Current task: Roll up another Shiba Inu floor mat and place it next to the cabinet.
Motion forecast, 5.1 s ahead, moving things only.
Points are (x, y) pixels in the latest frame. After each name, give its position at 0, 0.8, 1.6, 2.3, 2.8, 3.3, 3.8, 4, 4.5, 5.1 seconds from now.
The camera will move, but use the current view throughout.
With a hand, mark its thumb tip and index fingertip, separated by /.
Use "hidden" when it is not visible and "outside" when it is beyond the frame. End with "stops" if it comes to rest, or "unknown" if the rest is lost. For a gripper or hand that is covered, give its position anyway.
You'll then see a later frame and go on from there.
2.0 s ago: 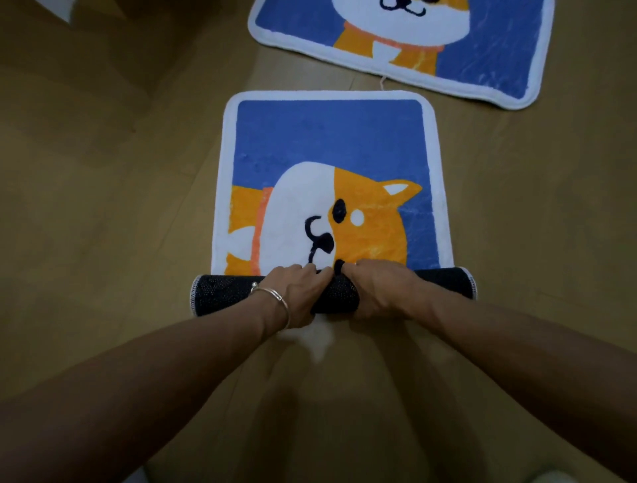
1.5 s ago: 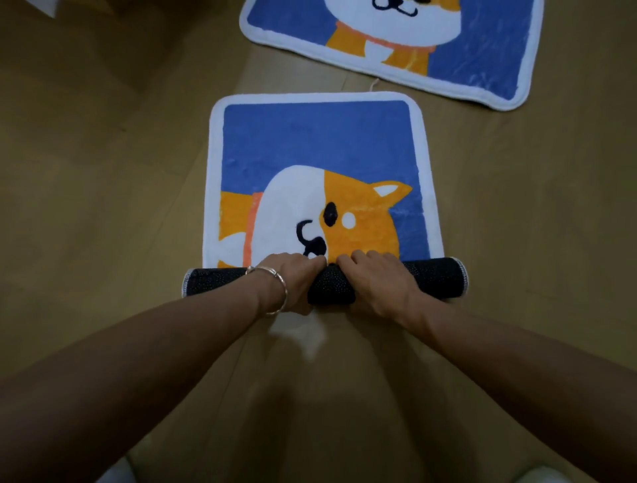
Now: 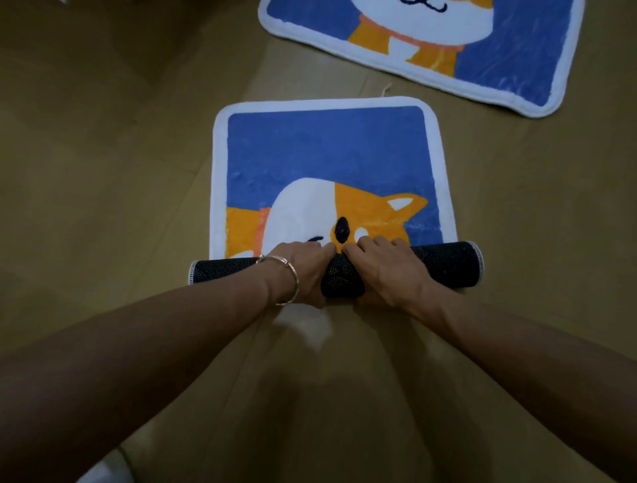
blue Shiba Inu floor mat with black backing: (333, 204) (335, 207) (332, 221) (335, 236) (340, 252) (337, 252) (339, 262) (347, 255) (413, 198) (588, 334)
left hand: (325, 295)/(327, 254) (334, 282)/(328, 244) (330, 280)/(331, 229) (334, 278)/(333, 235) (338, 278)/(329, 246) (344, 278)/(324, 216) (340, 301)/(323, 243) (347, 277)/(333, 233) (441, 182)/(421, 186) outside/(579, 316)
right hand: (359, 285)/(346, 248) (353, 277)/(347, 240) (345, 283)/(342, 245) (352, 266)/(343, 225) (345, 281)/(341, 228) (346, 287)/(338, 233) (343, 293)/(344, 237) (345, 280)/(345, 228) (436, 190)/(438, 178) (526, 410)/(598, 373)

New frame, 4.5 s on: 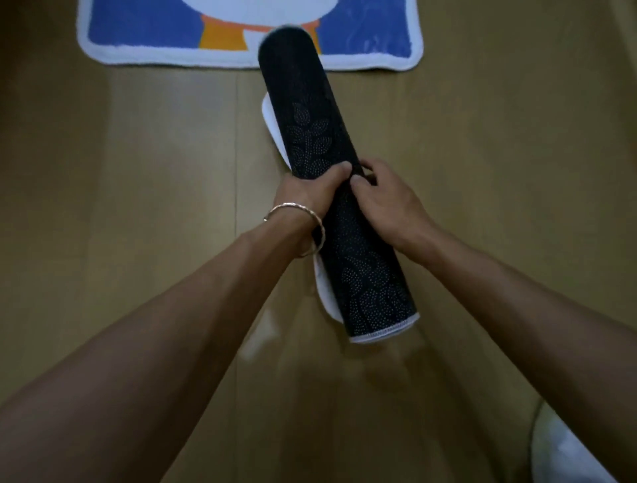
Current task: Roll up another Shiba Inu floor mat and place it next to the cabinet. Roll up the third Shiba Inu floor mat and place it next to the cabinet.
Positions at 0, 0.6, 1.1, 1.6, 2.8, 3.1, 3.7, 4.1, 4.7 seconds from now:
blue Shiba Inu floor mat with black backing: (333, 189) (509, 244) outside outside outside outside outside stops
left hand: (352, 166)/(335, 175) (597, 255)/(514, 240) outside outside outside outside outside (612, 353)/(608, 327) outside
right hand: (350, 175)/(349, 161) (509, 351)/(548, 285) outside outside outside outside outside outside outside

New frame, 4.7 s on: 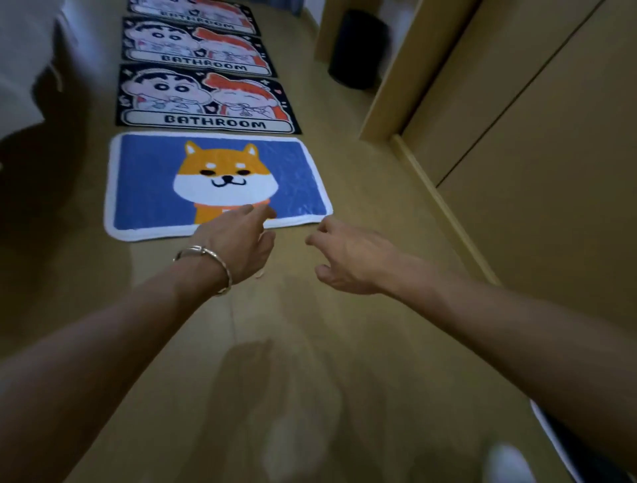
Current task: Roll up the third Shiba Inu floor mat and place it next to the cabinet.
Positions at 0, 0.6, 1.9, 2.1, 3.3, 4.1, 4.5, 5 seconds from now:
blue Shiba Inu floor mat with black backing: (221, 182) (221, 182) (221, 182) (221, 182) (245, 230) (244, 234) (244, 234) (239, 260)
left hand: (276, 224)/(275, 204) (256, 249)/(251, 228) (198, 283)/(192, 282) (251, 276)/(247, 263) (221, 288)/(198, 277) (230, 297)/(196, 292) (242, 310)/(234, 311) (179, 346)/(164, 341)
right hand: (314, 261)/(310, 240) (299, 235)/(295, 226) (275, 236)/(271, 235) (292, 229)/(286, 217) (243, 311)/(245, 314) (263, 303)/(261, 297) (262, 294)/(260, 293) (268, 282)/(280, 283)

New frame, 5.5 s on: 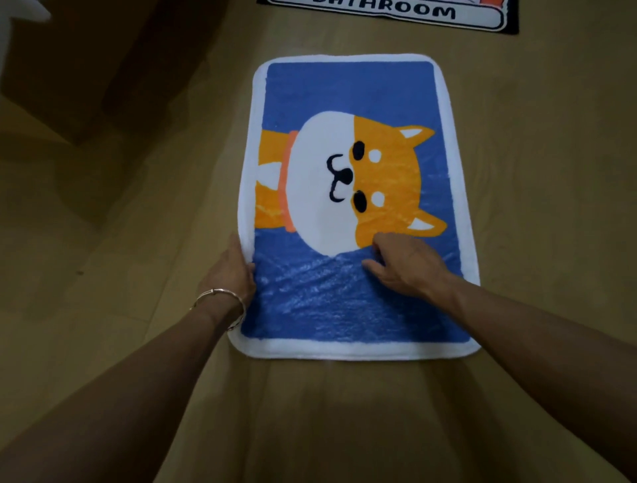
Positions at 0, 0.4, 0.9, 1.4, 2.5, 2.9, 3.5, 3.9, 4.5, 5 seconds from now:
blue Shiba Inu floor mat with black backing: (352, 194) (353, 192) (354, 191) (353, 186) (349, 196) (351, 201) (345, 206) (342, 211) (339, 212) (335, 216)
left hand: (251, 260)/(238, 238) (352, 317)/(342, 304) (344, 317)/(328, 313) (340, 284)/(335, 271) (325, 295)/(328, 277) (329, 298)/(337, 279) (331, 302)/(327, 291) (329, 312)/(335, 300) (329, 308)/(335, 285) (330, 311)/(335, 289)
right hand: (362, 258)/(380, 255) (366, 368)/(358, 319) (356, 308)/(364, 310) (375, 311)/(365, 291) (359, 313)/(361, 302) (367, 321)/(371, 316) (367, 303)/(359, 287) (362, 314)/(356, 297) (363, 314)/(360, 288) (364, 311)/(356, 280)

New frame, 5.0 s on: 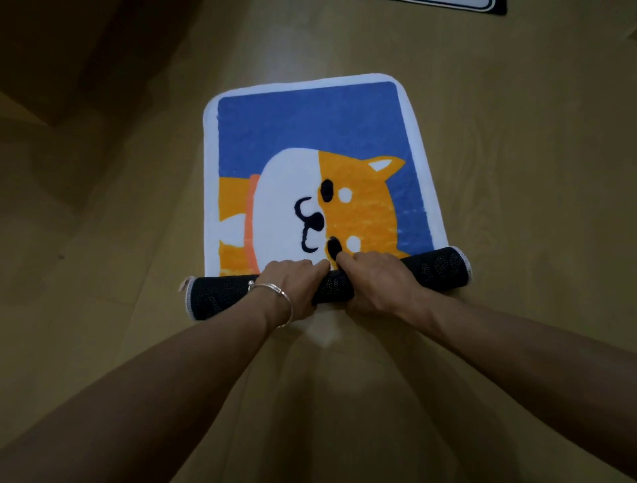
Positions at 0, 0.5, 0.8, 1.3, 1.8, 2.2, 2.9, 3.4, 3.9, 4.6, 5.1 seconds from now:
blue Shiba Inu floor mat with black backing: (320, 197) (315, 199) (315, 201) (314, 199) (311, 198) (310, 200) (310, 206) (306, 212) (308, 221) (311, 225) (312, 232)
left hand: (315, 291)/(320, 270) (314, 295)/(322, 265) (312, 290)/(317, 259) (309, 288)/(315, 255) (310, 285)/(310, 254) (309, 284)/(308, 255) (315, 283)/(308, 248) (310, 291)/(311, 260) (312, 294)/(310, 260) (308, 287)/(310, 230) (307, 283)/(307, 235)
right hand: (349, 291)/(341, 261) (348, 288)/(330, 248) (346, 300)/(336, 263) (342, 286)/(332, 253) (339, 282)/(334, 248) (337, 283)/(330, 249) (339, 272)/(323, 241) (331, 293)/(322, 248) (332, 285)/(324, 247) stops

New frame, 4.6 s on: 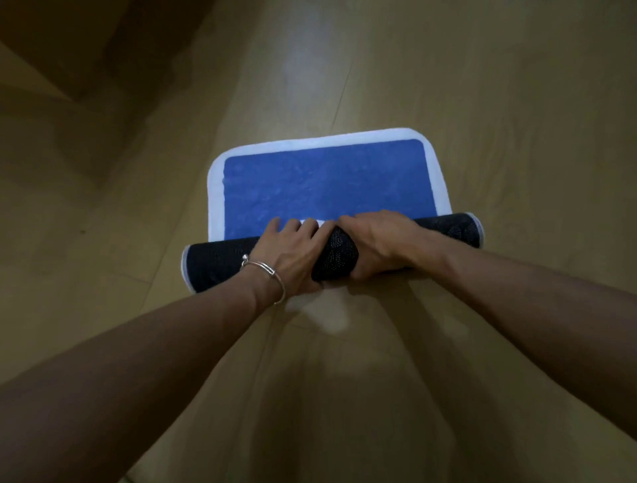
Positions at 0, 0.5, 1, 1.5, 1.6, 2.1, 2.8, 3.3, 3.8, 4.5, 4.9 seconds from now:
blue Shiba Inu floor mat with black backing: (330, 212) (332, 220) (333, 234) (333, 245) (335, 249) (334, 264) (332, 263) (340, 268) (432, 234) outside outside
left hand: (325, 275)/(329, 218) (323, 271)/(326, 222) (327, 273)/(328, 224) (332, 291)/(328, 230) (335, 287)/(328, 234) (341, 292)/(327, 226) (343, 289)/(311, 240) (349, 296)/(325, 241) (477, 232)/(434, 212) outside outside
right hand: (347, 272)/(341, 236) (345, 272)/(341, 233) (345, 278)/(342, 239) (341, 280)/(337, 242) (338, 286)/(338, 242) (343, 294)/(336, 244) (344, 295)/(329, 228) (351, 298)/(339, 235) (467, 224)/(465, 156) outside outside

